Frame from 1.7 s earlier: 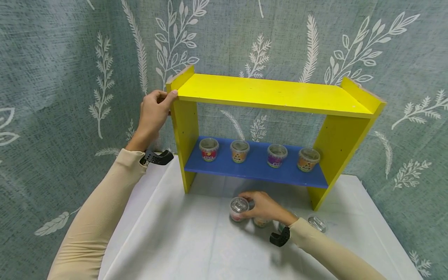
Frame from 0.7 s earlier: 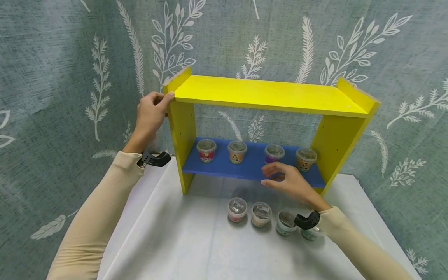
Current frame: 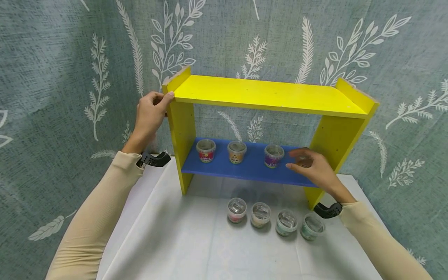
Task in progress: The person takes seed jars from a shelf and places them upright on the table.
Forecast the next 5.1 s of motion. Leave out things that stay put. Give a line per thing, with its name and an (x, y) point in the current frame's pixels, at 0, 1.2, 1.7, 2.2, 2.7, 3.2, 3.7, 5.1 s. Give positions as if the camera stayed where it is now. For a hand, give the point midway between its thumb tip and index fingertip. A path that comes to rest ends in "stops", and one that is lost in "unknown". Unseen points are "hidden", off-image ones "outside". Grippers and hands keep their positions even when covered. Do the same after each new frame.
orange-label seed jar: (305, 160) (304, 159) (302, 159) (302, 160) (301, 159) (301, 160) (299, 164) (280, 174)
right hand: (282, 160) (293, 151) (295, 151) (295, 159) (293, 157) (294, 156) (294, 158) (274, 169)

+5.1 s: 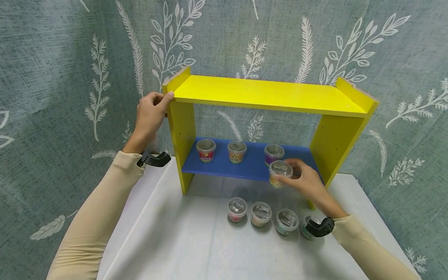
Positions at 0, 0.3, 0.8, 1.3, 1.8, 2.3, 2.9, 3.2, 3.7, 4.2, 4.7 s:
orange-label seed jar: (280, 173) (275, 175) (268, 176) (259, 178) (249, 179) (239, 182) (229, 185) (225, 188) (221, 192) (217, 197) (216, 201)
right hand: (274, 169) (268, 171) (261, 171) (252, 173) (242, 175) (232, 178) (223, 181) (219, 183) (215, 188) (211, 194) (210, 198)

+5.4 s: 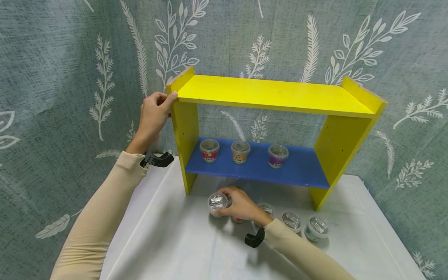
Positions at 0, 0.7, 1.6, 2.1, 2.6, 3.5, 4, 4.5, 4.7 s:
right hand: (211, 201) (210, 206) (219, 193) (235, 178) (256, 163) (277, 150) (277, 149) (273, 150) (272, 150)

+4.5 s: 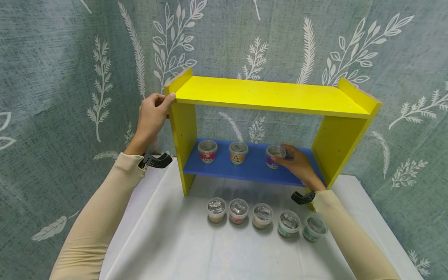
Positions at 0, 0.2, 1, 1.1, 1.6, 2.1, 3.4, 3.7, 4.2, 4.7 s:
purple-label seed jar: (275, 156) (275, 156) (276, 157) (277, 157) (279, 161) (281, 166) (280, 189) (280, 195) (280, 206) (278, 216)
right hand: (271, 150) (270, 151) (270, 151) (271, 151) (272, 154) (275, 159) (274, 183) (274, 190) (273, 201) (271, 210)

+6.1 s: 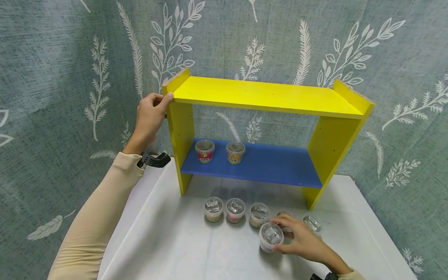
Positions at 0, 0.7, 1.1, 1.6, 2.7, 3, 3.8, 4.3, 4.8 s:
right hand: (263, 232) (261, 236) (261, 235) (261, 229) (259, 204) (256, 197) (245, 179) (239, 166) (236, 157)

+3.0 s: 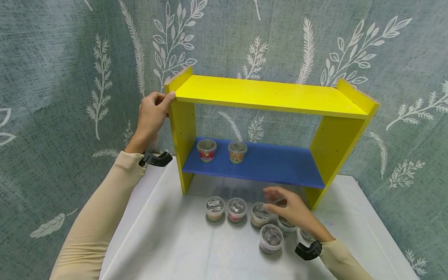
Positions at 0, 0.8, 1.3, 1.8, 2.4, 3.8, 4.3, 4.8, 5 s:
orange-label seed jar: (237, 152) (237, 152) (237, 152) (237, 152) (237, 153) (237, 152) (241, 155) (242, 158) (243, 160)
right hand: (257, 197) (246, 179) (241, 165) (238, 156) (237, 149) (232, 146) (236, 148) (237, 152) (238, 153)

